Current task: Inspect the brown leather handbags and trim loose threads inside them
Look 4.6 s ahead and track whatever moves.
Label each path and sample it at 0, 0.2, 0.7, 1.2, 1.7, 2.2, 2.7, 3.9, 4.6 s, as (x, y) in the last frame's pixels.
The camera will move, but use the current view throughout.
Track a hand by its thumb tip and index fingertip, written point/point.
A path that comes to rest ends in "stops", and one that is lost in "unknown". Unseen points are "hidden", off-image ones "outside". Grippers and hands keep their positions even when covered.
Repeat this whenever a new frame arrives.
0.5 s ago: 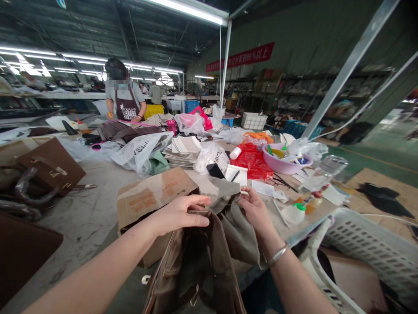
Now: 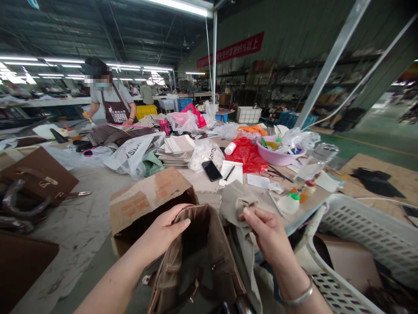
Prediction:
brown leather handbag: (197, 262) (196, 260) (197, 258) (196, 254) (195, 253) (197, 252) (194, 253) (197, 250) (201, 253)
grey-green cloth: (240, 222) (233, 218) (209, 200) (206, 197) (223, 211) (201, 193) (214, 204) (198, 192) (192, 194)
left hand: (191, 220)/(196, 206) (190, 216)/(195, 206) (190, 212)/(197, 207) (188, 215)/(196, 207) (185, 215)/(194, 208) (186, 215)/(195, 208) (185, 215)/(193, 208) (184, 214)/(193, 210) (185, 216)/(193, 216)
right hand: (244, 212)/(241, 221) (225, 222)/(228, 212) (214, 205)/(212, 209) (210, 198)/(209, 206) (217, 189)/(219, 197) (206, 199)/(210, 208) (210, 192)/(212, 198) (204, 202)/(204, 209) (200, 208)/(198, 214)

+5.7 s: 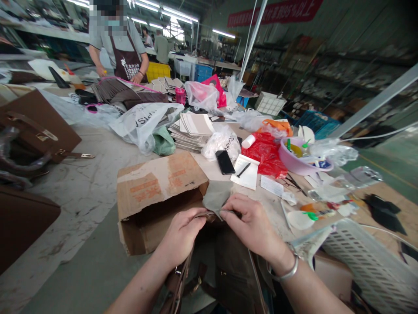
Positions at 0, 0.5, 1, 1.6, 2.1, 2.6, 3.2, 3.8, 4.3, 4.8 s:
brown leather handbag: (217, 269) (215, 267) (218, 268) (223, 250) (221, 245) (223, 246) (221, 248) (216, 259) (214, 265) (219, 270)
grey-green cloth: (217, 197) (238, 209) (217, 195) (231, 207) (223, 199) (223, 198) (236, 208) (233, 206) (252, 227) (258, 238)
left hand: (206, 219)/(216, 219) (204, 217)/(213, 215) (205, 217)/(215, 216) (208, 218)/(216, 212) (210, 218)/(215, 214) (211, 217)/(217, 214) (210, 225)/(210, 202) (204, 216)/(209, 208) (203, 213)/(206, 209) (205, 232)/(205, 207)
right hand: (225, 211)/(224, 220) (243, 206)/(240, 203) (219, 214)/(219, 220) (249, 207)/(236, 202) (225, 222)/(213, 215) (226, 222)/(217, 209) (246, 190)/(247, 204) (238, 215)/(233, 222) (256, 221)/(252, 215) (258, 220)/(247, 214)

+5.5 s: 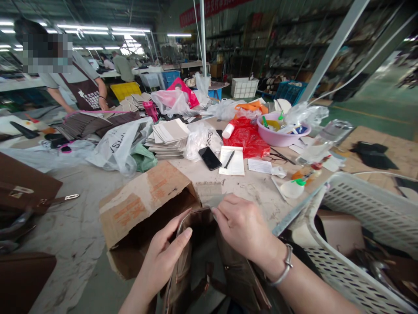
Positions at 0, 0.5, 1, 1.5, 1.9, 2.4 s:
grey-green cloth: (216, 203) (242, 224) (217, 203) (235, 215) (245, 233) (231, 215)
right hand: (218, 210)/(222, 222) (238, 198)/(235, 206) (221, 209)/(216, 215) (236, 198)/(234, 205) (231, 204)/(225, 202) (240, 224)/(242, 234)

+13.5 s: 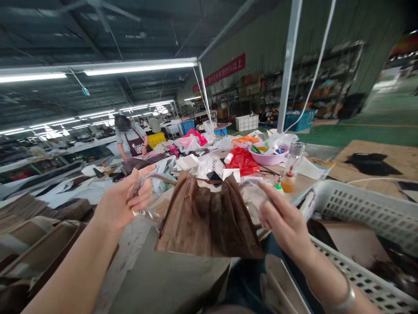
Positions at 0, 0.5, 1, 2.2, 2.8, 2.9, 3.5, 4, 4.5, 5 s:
brown leather handbag with wrapped handles: (208, 218) (204, 227) (197, 242) (205, 214) (198, 222) (198, 222) (203, 216) stops
left hand: (142, 176)/(158, 169) (173, 238)/(166, 213) (175, 238)/(178, 226) (181, 214)/(180, 216) (178, 233)/(181, 210) (179, 235)/(182, 210) (185, 218)/(186, 214) stops

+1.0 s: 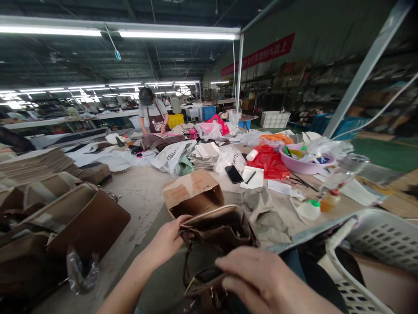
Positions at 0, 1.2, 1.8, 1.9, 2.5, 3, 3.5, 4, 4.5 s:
brown leather handbag with wrapped handles: (219, 249) (229, 216) (220, 222) (218, 221) (224, 216) (223, 214) (222, 216) (221, 214) (227, 218)
left hand: (191, 233)/(194, 219) (199, 207)/(197, 208) (193, 226)/(200, 202) (194, 229)/(201, 203) (203, 212)/(204, 207) (205, 212)/(204, 209) (205, 213)/(205, 211) (204, 213)/(205, 211) (223, 196)/(221, 197)
right hand: (230, 289)/(212, 279) (247, 245)/(230, 228) (228, 208)/(222, 197) (225, 208)/(221, 201) (230, 194)/(233, 198) (227, 189)/(232, 193) (228, 189)/(231, 183) (227, 188)/(230, 188) (228, 186)/(232, 187)

